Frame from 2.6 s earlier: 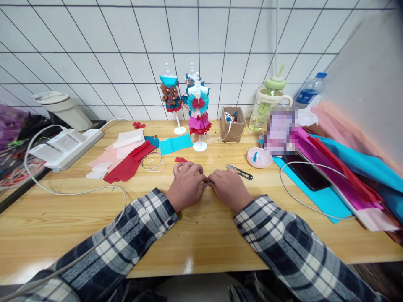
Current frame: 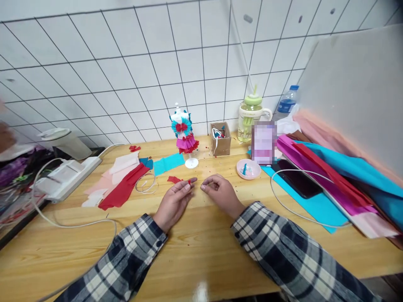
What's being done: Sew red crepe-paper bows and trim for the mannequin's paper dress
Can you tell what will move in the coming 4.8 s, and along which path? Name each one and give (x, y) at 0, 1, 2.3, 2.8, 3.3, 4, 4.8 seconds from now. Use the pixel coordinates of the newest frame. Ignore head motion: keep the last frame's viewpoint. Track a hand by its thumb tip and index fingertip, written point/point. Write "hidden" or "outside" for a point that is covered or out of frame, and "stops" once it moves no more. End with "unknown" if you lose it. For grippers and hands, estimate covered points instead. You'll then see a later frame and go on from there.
small red crepe-paper bow: (190, 182) (192, 195) hidden hidden hidden (193, 199) (189, 193)
black thread snips: (212, 185) (212, 190) (225, 192) stops
pink plastic bowl: (248, 169) (248, 169) (159, 184) (111, 197) (56, 211) stops
left hand: (191, 188)/(192, 185) (193, 198)/(193, 197) (227, 285)/(228, 287) unknown
right hand: (202, 187)/(202, 186) (204, 195)/(203, 190) (166, 196)/(173, 198) unknown

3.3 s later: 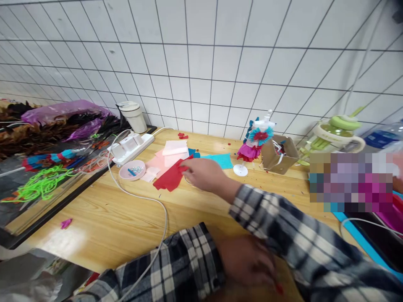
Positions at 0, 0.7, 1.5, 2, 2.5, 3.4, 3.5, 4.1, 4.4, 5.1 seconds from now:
small red crepe-paper bow: hidden (256, 213) (252, 204) (252, 204) (255, 206) (251, 231) (249, 230) (251, 211) (256, 210) (256, 211)
right hand: (185, 172)/(182, 168) (257, 217)/(250, 207) (257, 212)/(255, 200) (254, 209)/(250, 206) (256, 209)/(255, 210) (251, 223)/(249, 225) (250, 223)/(249, 225) (258, 219)/(253, 221) (260, 214)/(256, 214) (256, 217)/(252, 212)

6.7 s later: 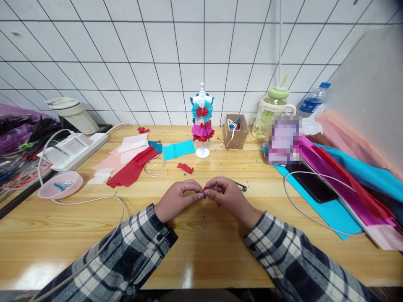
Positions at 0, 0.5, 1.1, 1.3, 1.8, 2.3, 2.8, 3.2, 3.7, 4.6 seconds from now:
small red crepe-paper bow: (205, 195) (204, 191) (202, 195) (203, 194) (202, 185) (202, 189) (202, 188) (204, 185) (201, 186) (205, 188)
left hand: (206, 195)/(206, 197) (205, 198)/(203, 200) (204, 192)/(203, 190) (203, 189)/(201, 192) (202, 184)/(200, 186) (203, 188)/(201, 189) (204, 185)/(202, 187) (201, 183)/(200, 185) (200, 184)/(198, 186) (202, 190)/(202, 191)

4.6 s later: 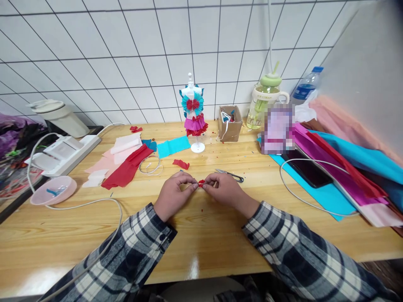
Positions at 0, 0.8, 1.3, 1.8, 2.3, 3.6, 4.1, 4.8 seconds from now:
small red crepe-paper bow: (201, 183) (198, 179) (202, 186) (198, 179) (200, 180) (203, 192) (200, 186) (199, 189)

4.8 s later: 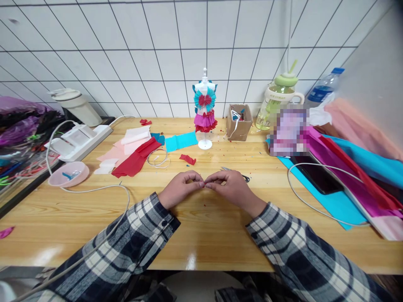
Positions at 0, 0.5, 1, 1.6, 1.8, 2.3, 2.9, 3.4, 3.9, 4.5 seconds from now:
small red crepe-paper bow: (205, 184) (207, 181) (201, 177) (198, 170) (198, 171) (202, 174) (203, 175) (205, 178) (207, 183) (208, 186)
black thread snips: (239, 175) (239, 175) (230, 172) (204, 176) (204, 177) (207, 175) (209, 175) (226, 172) (244, 179) (244, 179)
left hand: (206, 184)/(204, 186) (207, 182)/(206, 181) (201, 177)/(200, 179) (197, 171)/(198, 171) (198, 172)/(198, 172) (203, 175)/(202, 175) (203, 176)/(202, 175) (206, 179)/(203, 170) (210, 184)/(198, 178) (211, 191)/(204, 182)
right hand: (207, 184)/(204, 183) (207, 182)/(206, 182) (228, 177)/(234, 173) (209, 178)/(208, 181) (208, 178)/(207, 182) (207, 179)/(206, 178) (207, 179)/(208, 181) (224, 173)/(224, 169) (211, 182)/(210, 184) (214, 184)/(213, 187)

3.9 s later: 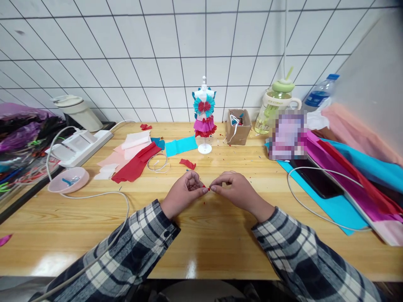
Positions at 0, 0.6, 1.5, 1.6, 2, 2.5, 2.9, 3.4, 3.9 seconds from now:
left hand: (211, 190)/(199, 183) (211, 196)/(205, 187) (212, 191)/(208, 194) (211, 191)/(208, 194) (211, 189)/(207, 192) (209, 189)/(207, 190) (207, 187)/(205, 189) (208, 189)/(207, 189) (208, 193)/(206, 193)

